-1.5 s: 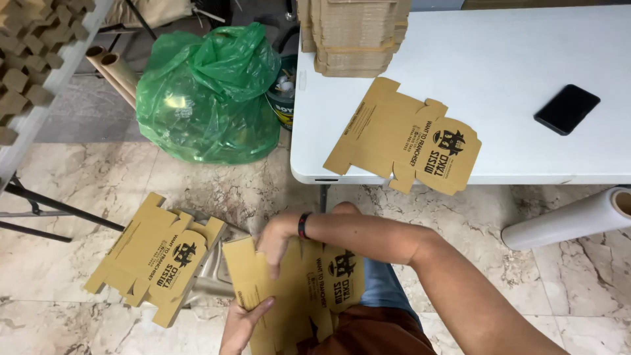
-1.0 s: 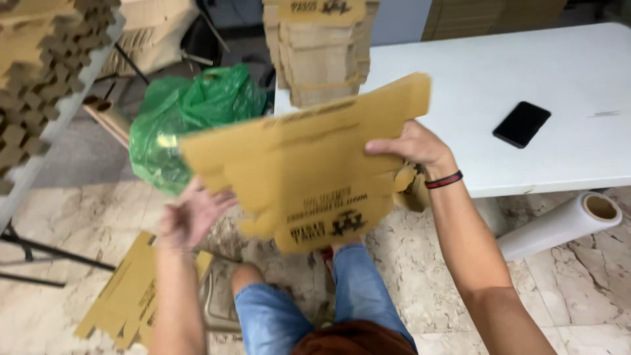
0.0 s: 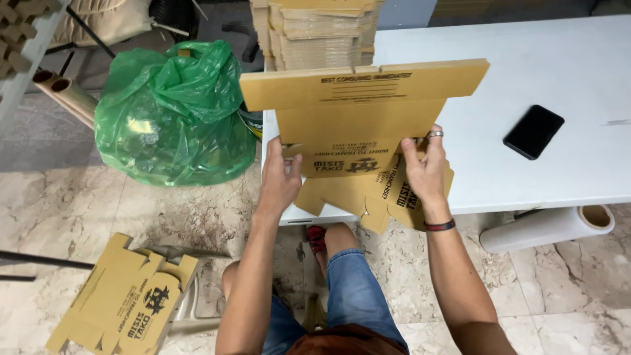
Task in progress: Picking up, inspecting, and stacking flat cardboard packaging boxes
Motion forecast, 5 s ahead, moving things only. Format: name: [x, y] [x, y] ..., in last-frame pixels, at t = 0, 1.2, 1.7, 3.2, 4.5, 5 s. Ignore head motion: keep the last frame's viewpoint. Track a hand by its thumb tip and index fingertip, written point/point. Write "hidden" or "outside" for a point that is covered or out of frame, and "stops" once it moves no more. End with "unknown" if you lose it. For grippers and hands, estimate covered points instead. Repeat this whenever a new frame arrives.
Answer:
stack of flat printed cardboard boxes: [355, 120] [50, 315] [55, 313] [204, 244] stops
left hand: [299, 158]/[294, 134] [84, 354]/[83, 350] outside [186, 346]/[162, 342] [329, 28]/outside [329, 23]/outside
right hand: [404, 132]/[416, 121] [116, 269]/[122, 263] [140, 271]/[136, 259] [248, 327]/[268, 331] [405, 269]/[413, 288] [390, 253]/[397, 277]

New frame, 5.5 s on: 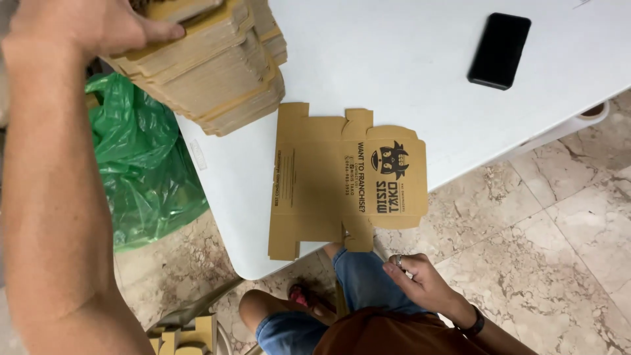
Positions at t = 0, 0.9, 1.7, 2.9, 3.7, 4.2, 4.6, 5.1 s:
thin stack of flat printed cardboard boxes: [345, 179] [345, 179] [345, 179] [311, 131] hidden hidden hidden hidden
thick stack of flat printed cardboard boxes: [182, 10] [212, 2] [359, 193] [305, 143] [297, 156] [302, 157] [304, 171] [212, 354]
left hand: [183, 33]/[138, 7] [281, 85]/[279, 81] [291, 213]/[273, 190] [252, 176]/[175, 146] [268, 189]/[246, 167] [283, 185]/[255, 165] [273, 197]/[259, 173] [177, 338]/[179, 278]
right hand: [386, 266]/[404, 282] [349, 26]/[256, 73] [422, 173]/[408, 166] [387, 147]/[378, 135] [324, 72]/[360, 92] [314, 87]/[351, 115] [280, 181]/[317, 133] [206, 344]/[204, 304]

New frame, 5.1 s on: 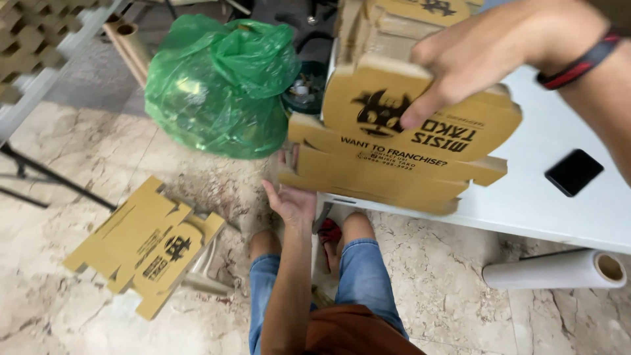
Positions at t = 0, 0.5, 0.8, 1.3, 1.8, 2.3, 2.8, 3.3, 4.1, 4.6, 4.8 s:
thick stack of flat printed cardboard boxes: [399, 138] [306, 194] [284, 256] [272, 293] [281, 302] [274, 319] [268, 320] [278, 318] [284, 330] [285, 323] [282, 318]
left hand: [261, 180]/[281, 150] [270, 208]/[268, 209] [229, 253]/[229, 256] [211, 288]/[209, 270] [221, 309]/[216, 294] [250, 260]/[238, 249] [242, 260]/[236, 294] [223, 271]/[224, 305] [190, 304]/[201, 333] stops
right hand: [402, 130]/[459, 87] [353, 196]/[384, 207] [330, 233]/[339, 220] [290, 229]/[301, 238] [287, 255]/[323, 252] [260, 292]/[302, 283] [264, 299]/[296, 285] [278, 302]/[283, 271] [324, 309]/[314, 308] [319, 299]/[312, 301] [310, 277]/[291, 265]

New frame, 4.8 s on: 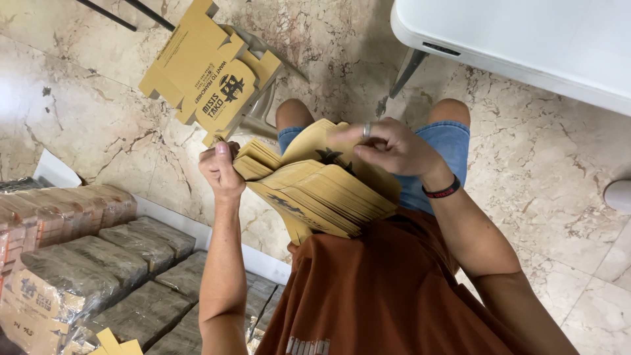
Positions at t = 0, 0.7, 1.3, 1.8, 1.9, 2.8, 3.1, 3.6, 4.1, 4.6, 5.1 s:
right hand: [356, 149]/[335, 130] [334, 178]/[315, 154] [336, 185]/[314, 159] [333, 192]/[311, 163] [332, 193]/[310, 163] [332, 199]/[315, 168] [338, 198]/[321, 168] [331, 193]/[315, 167] [324, 167]/[308, 144] [321, 206]/[306, 149] [328, 199]/[306, 150]

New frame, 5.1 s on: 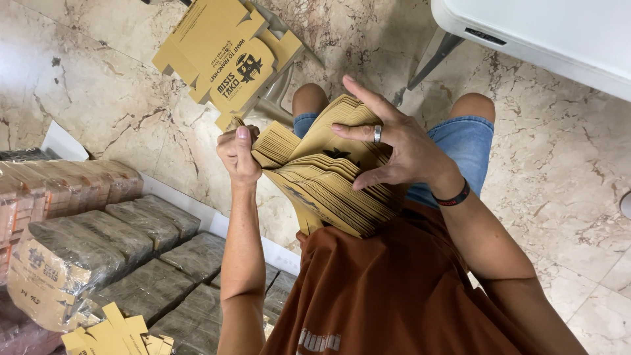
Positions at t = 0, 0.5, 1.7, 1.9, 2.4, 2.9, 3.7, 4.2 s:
right hand: [353, 188]/[333, 134] [346, 144]/[326, 131] [348, 186]/[325, 146] [343, 146]/[328, 131] [334, 202]/[315, 149] [343, 191]/[320, 149] [346, 161]/[310, 155] [338, 199]/[315, 158]

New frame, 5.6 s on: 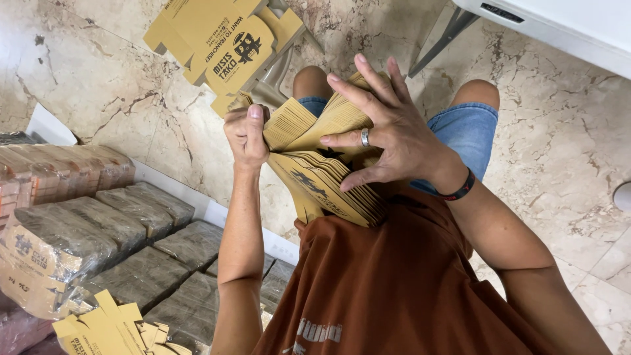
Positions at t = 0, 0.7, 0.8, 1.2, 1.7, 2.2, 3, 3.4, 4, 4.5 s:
right hand: [338, 190]/[318, 144] [340, 184]/[318, 145] [338, 168]/[320, 128] [335, 186]/[317, 150] [335, 195]/[313, 150] [337, 190]/[315, 146] [332, 177]/[316, 144] [335, 171]/[308, 145] [334, 200]/[308, 148] [333, 155]/[313, 142]

